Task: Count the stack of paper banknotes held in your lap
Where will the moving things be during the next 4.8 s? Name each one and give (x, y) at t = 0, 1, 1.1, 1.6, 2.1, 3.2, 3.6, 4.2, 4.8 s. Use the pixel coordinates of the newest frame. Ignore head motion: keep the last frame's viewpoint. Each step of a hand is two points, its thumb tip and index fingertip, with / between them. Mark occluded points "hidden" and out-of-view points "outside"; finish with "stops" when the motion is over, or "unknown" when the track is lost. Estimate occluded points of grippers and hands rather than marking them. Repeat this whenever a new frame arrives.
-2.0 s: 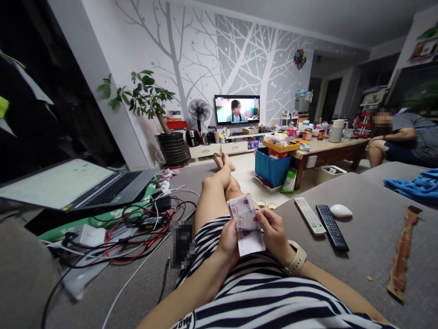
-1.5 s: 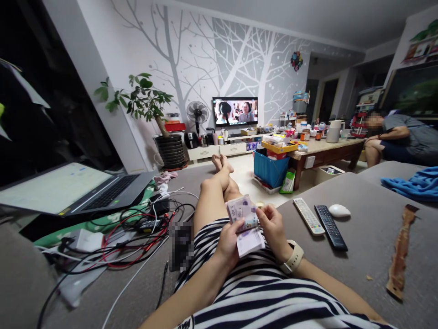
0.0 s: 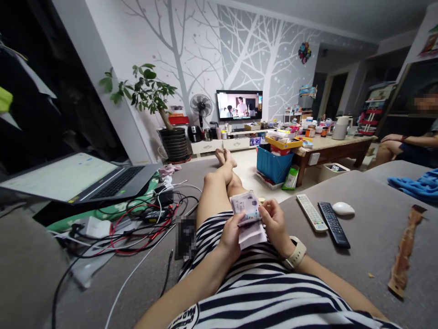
right hand: (259, 207)/(263, 212) (260, 211)/(259, 220) (259, 211)/(258, 217) (263, 209)/(262, 225) (260, 206)/(264, 218) (260, 205)/(263, 212) (260, 207)/(263, 217) (262, 212)/(259, 220) (263, 210)/(265, 224)

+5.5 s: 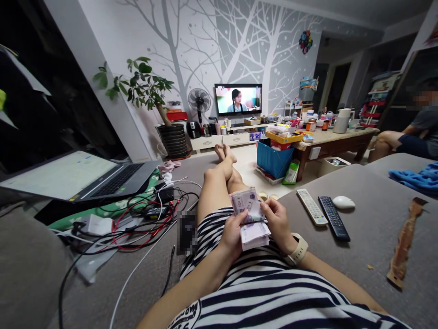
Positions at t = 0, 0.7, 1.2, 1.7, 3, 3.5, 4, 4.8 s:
right hand: (261, 202)/(264, 211) (263, 206)/(263, 218) (265, 205)/(263, 221) (260, 202)/(265, 210) (294, 219)/(284, 224) unknown

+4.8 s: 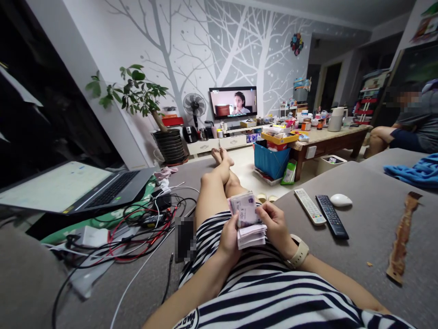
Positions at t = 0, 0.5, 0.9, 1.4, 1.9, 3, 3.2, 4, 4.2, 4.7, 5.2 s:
right hand: (258, 208)/(261, 220) (258, 206)/(260, 217) (256, 207)/(259, 218) (258, 209)/(256, 217) (254, 207)/(261, 210) (254, 209)/(256, 216) (255, 211)/(256, 220) (256, 210)/(258, 220) (260, 206)/(260, 223) (256, 206)/(261, 215) (256, 209)/(259, 218)

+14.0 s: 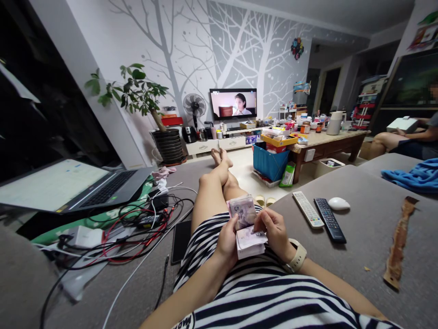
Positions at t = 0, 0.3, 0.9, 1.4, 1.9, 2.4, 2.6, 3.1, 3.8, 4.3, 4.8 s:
right hand: (260, 212)/(258, 227) (256, 209)/(260, 217) (258, 212)/(260, 224) (259, 211)/(260, 223) (259, 212)/(260, 223) (258, 211)/(260, 223) (258, 211)/(261, 223) (257, 210)/(259, 220) (257, 211)/(260, 222) (256, 211)/(255, 214) (255, 215)/(254, 222)

